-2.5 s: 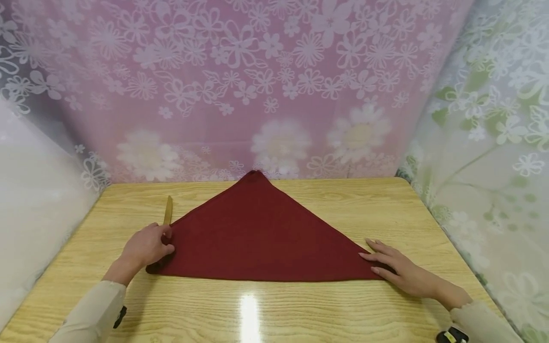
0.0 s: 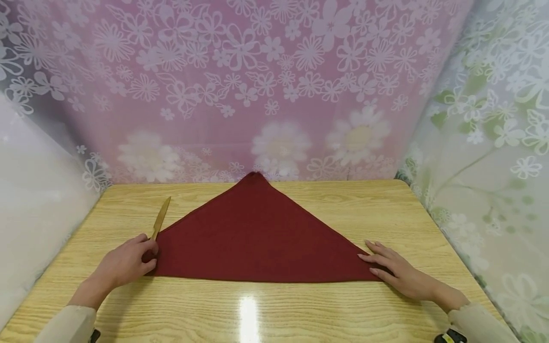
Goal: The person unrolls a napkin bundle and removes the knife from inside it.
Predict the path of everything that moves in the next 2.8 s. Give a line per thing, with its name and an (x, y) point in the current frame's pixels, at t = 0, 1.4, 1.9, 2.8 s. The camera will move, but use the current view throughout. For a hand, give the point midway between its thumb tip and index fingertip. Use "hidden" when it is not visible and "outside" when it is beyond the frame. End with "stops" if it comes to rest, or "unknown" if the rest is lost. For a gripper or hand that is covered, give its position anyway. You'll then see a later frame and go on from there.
left hand: (163, 258) (153, 256) (140, 258) (139, 263)

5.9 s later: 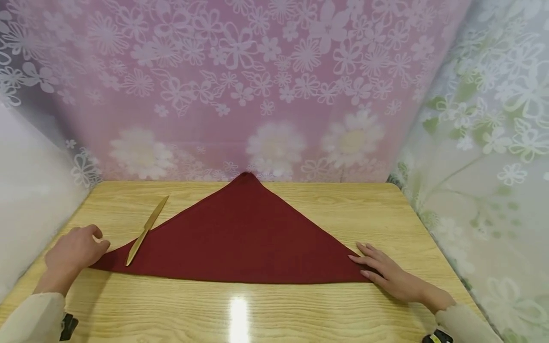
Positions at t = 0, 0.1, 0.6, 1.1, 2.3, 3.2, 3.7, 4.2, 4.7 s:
gold table knife: (146, 230) (146, 230) (146, 230) (146, 228) (145, 229) (142, 230) (139, 225) (166, 212) (222, 203)
left hand: (109, 238) (115, 231) (137, 226) (144, 237) (145, 245) (144, 244) (144, 241) (169, 225) (219, 215)

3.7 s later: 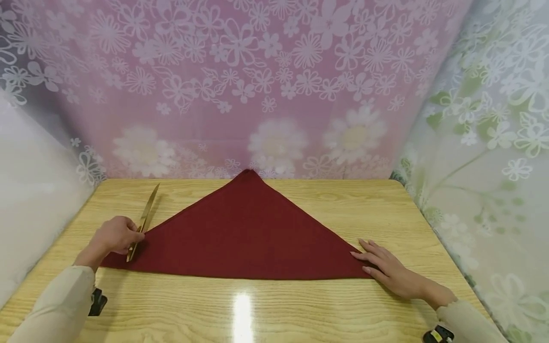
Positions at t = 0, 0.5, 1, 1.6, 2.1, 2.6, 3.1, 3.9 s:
gold table knife: (142, 222) (169, 209) (223, 200) (279, 202) (309, 207) (338, 216) (345, 215) (344, 213)
left hand: (147, 238) (173, 222) (221, 212) (272, 212) (304, 212) (330, 218) (335, 214) (330, 209)

